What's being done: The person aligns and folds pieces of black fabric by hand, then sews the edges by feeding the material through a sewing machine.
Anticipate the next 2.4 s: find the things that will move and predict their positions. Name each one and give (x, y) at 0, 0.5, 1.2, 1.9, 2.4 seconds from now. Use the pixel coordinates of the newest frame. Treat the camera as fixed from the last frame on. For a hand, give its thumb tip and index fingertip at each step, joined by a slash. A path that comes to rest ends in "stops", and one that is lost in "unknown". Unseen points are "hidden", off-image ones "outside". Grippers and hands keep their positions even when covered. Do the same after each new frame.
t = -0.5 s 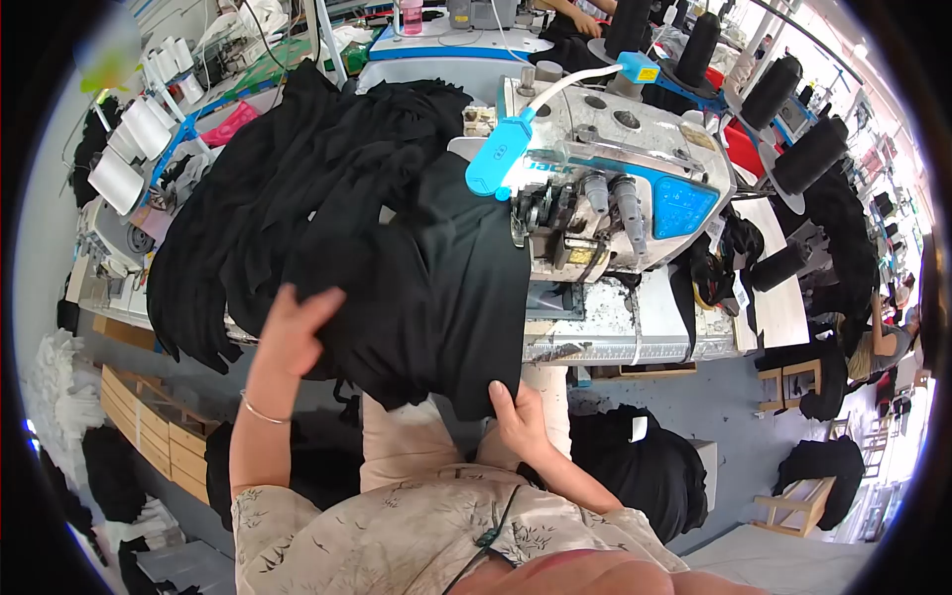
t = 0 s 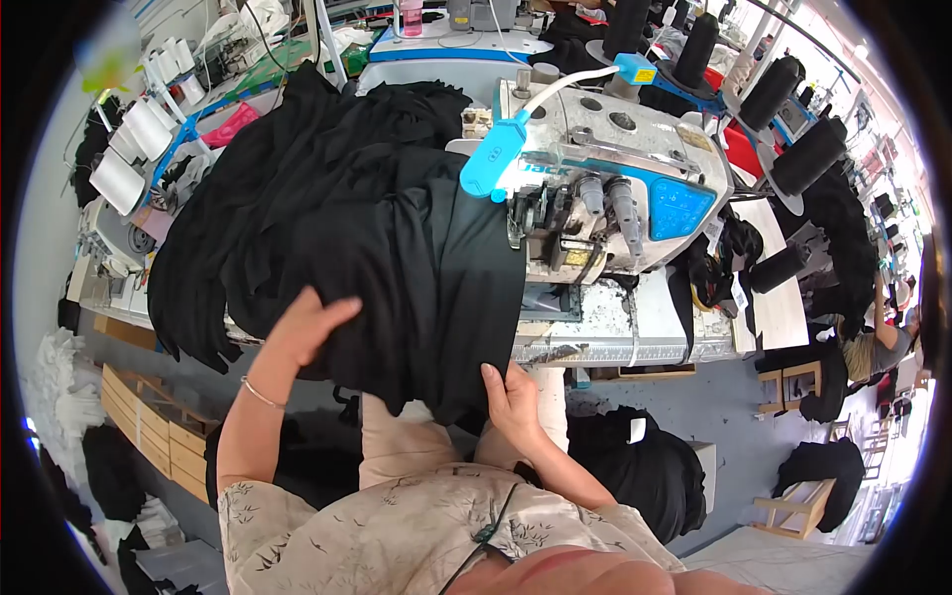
black fabric garment piece: (414, 283) (394, 266) (402, 295) (280, 387) (249, 435)
left hand: (352, 301)/(337, 282) (273, 161)/(283, 161) (425, 405)/(430, 391) (267, 471)/(275, 463) (271, 515)/(267, 499)
right hand: (484, 370)/(484, 361) (493, 311)/(497, 312) (481, 419)/(474, 410) (322, 472)/(284, 474) (283, 503)/(287, 499)

